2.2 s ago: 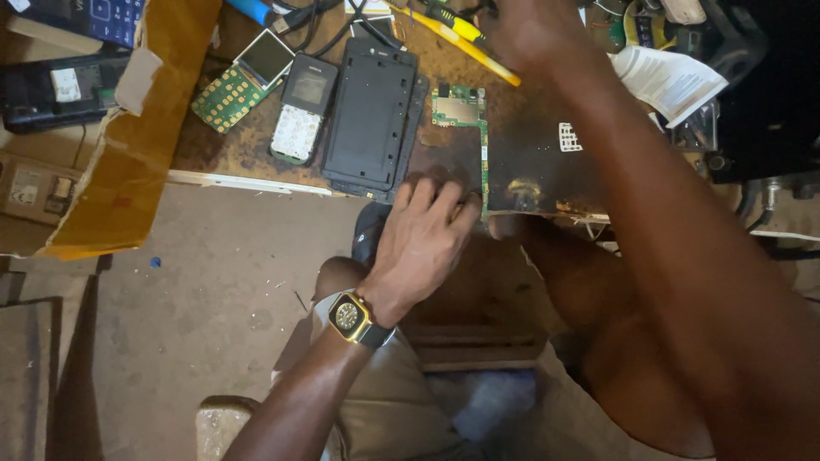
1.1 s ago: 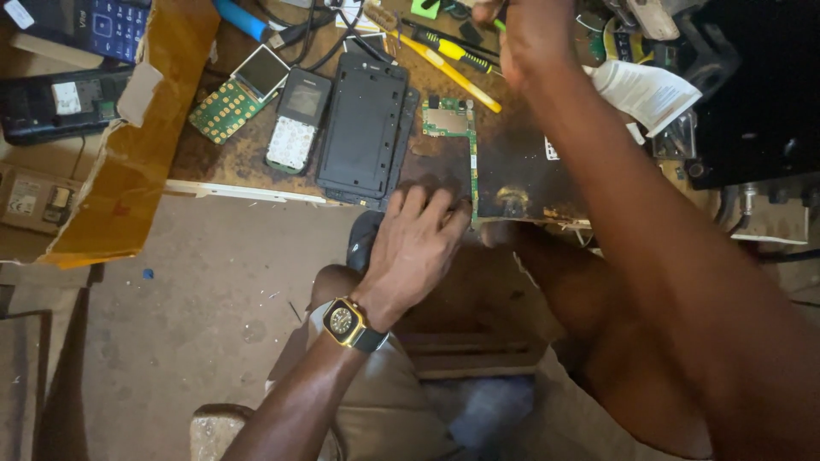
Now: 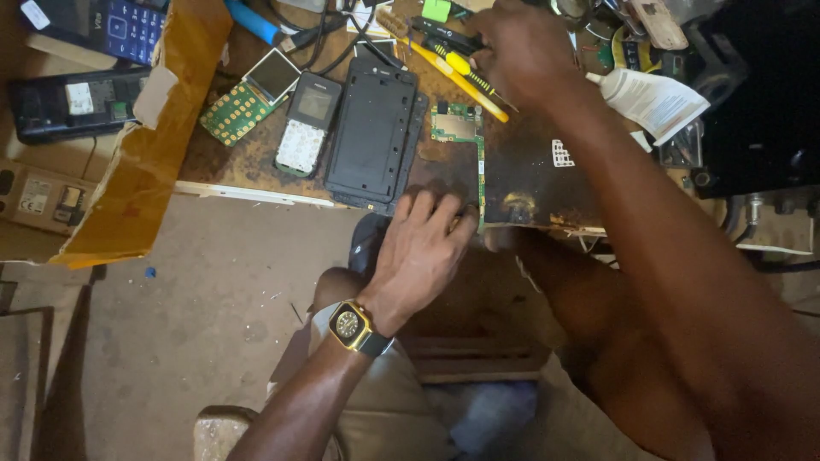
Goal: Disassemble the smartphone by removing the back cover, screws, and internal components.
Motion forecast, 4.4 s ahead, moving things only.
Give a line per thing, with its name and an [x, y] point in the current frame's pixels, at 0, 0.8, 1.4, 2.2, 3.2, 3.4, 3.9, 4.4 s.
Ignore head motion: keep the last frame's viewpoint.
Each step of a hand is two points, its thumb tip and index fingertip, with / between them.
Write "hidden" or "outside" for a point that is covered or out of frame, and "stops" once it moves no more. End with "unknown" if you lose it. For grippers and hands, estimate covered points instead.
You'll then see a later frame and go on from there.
yellow toothbrush: [451, 74] [450, 72] [441, 17] [454, 31] stops
yellow and black screwdriver: [459, 63] hidden hidden [467, 27] stops
black tweezers: [451, 37] [447, 42] [448, 43] [466, 65] [459, 60] [457, 45] [469, 55] [483, 65]
right hand: [478, 55]/[470, 26] [458, 76]/[472, 74] [467, 58]/[478, 54] [495, 65]/[493, 62] [472, 57]/[477, 50] [470, 64]/[478, 37] [447, 77]/[418, 24] [587, 28]/[601, 49]

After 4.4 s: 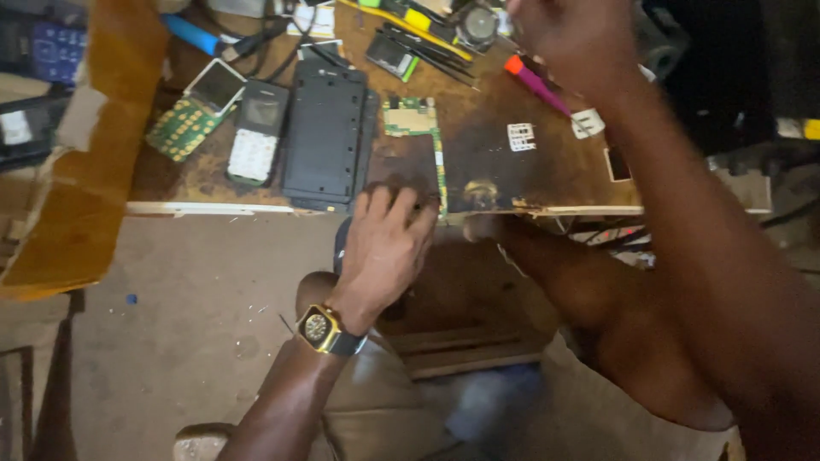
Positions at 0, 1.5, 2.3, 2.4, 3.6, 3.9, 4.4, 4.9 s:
white glue tube: hidden [599, 8] outside outside hidden hidden hidden hidden
metal soldering stand with parts tray: [660, 51] [660, 51] [660, 51] [660, 51] [632, 73] [635, 72] [567, 85] [468, 148]
right hand: [529, 9]/[545, 29] outside/[615, 1] [575, 37]/outside [574, 24]/outside [642, 39]/[672, 29] [633, 54]/[680, 25] [570, 128]/[594, 52] [490, 190]/[475, 134]

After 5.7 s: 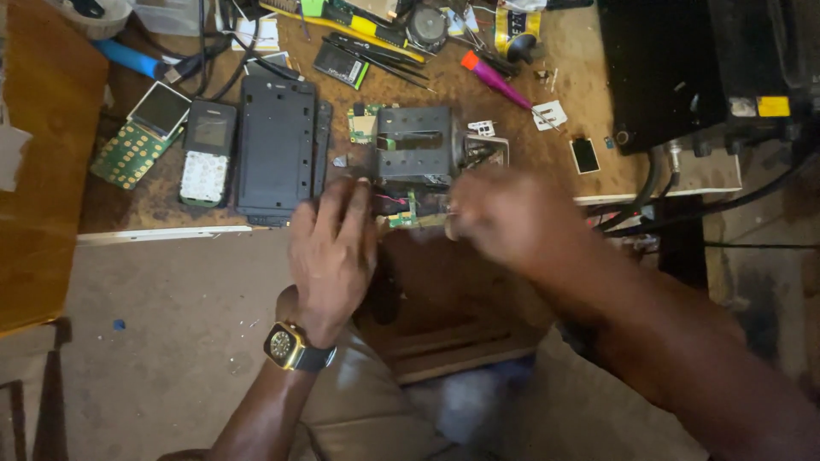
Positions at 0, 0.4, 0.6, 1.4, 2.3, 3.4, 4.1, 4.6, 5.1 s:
small perforated metal shield: [482, 129] [482, 129] [485, 128] [514, 84] hidden hidden hidden [523, 92] [523, 92]
short red wire: [391, 199] [391, 199] [391, 199] [391, 199] [391, 199] [391, 199] [391, 199] [372, 203] [583, 71]
left hand: [368, 213]/[370, 190] [352, 217]/[362, 183] [350, 216]/[361, 189] [348, 218]/[355, 196] [344, 226]/[353, 203] [347, 225]/[356, 208] [342, 226]/[358, 208] [345, 218]/[353, 204] [377, 224]/[376, 195]
right hand: [457, 207]/[461, 200] [521, 125]/[516, 115] [501, 121]/[504, 122] [531, 78]/[527, 71] [497, 126]/[516, 128] [491, 123]/[516, 130] [393, 80]/[394, 84] [371, 204]/[378, 192] [589, 54]/[580, 63]

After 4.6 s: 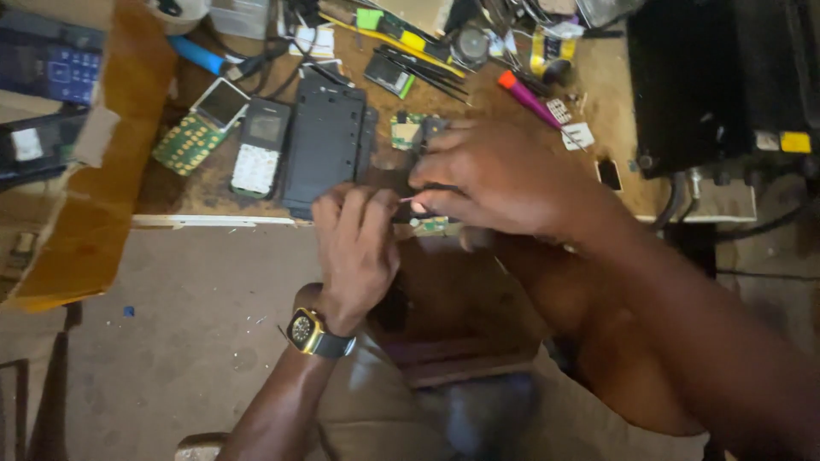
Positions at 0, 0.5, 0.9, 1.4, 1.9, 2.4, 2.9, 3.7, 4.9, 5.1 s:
metal soldering stand with parts tray: [433, 138] [433, 138] [433, 138] [433, 138] [433, 138] [463, 148] stops
short red wire: [410, 199] [613, 90] [589, 68] stops
left hand: [386, 210]/[394, 197] [417, 217]/[418, 190] [421, 221]/[421, 198] [403, 230]/[410, 205] [411, 232]/[408, 207] [420, 227]/[407, 217] [424, 234]/[409, 221] [425, 222]/[411, 214] [436, 257]/[428, 246] [437, 256]/[433, 243]
right hand: [416, 197]/[421, 188] [622, 74]/[613, 81] [558, 106]/[545, 90] [545, 93]/[542, 89] [549, 99]/[534, 82] [466, 192]/[457, 94] [472, 200]/[451, 112] [564, 133]/[571, 76] [723, 160]/[734, 136] [796, 169]/outside

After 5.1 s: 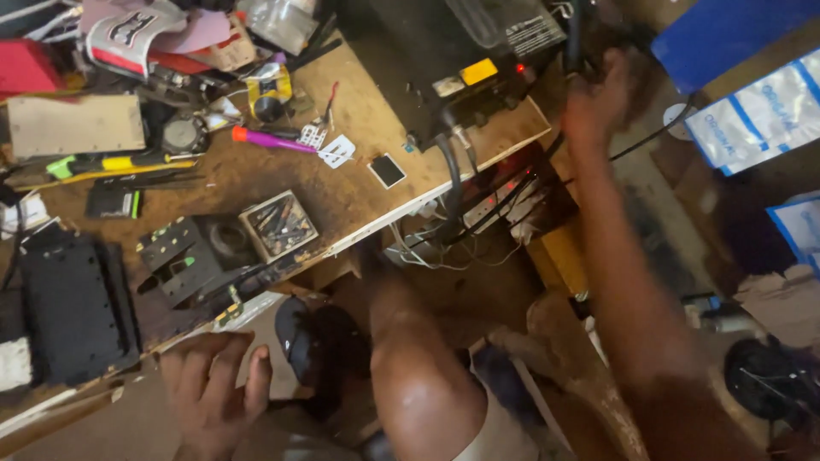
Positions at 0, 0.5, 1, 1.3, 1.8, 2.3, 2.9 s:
black tweezers: [147, 181] [147, 181] [147, 181] [147, 181] [147, 181] [118, 195] [121, 184]
black hot air gun with hose: [577, 36] [587, 58] [223, 419] [28, 455] outside outside outside
left hand: [261, 349]/[250, 340] [267, 359]/[254, 351] [282, 366]/[268, 341] [104, 403]/[81, 372] [108, 428]/[99, 394] outside/[95, 413] [93, 447]/[91, 390]
right hand: [571, 77]/[589, 58] [562, 110]/[587, 99] [319, 367]/[301, 352] [432, 315]/[409, 267] [378, 348]/[344, 322] [172, 179]/[166, 193] [147, 187]/[121, 170]

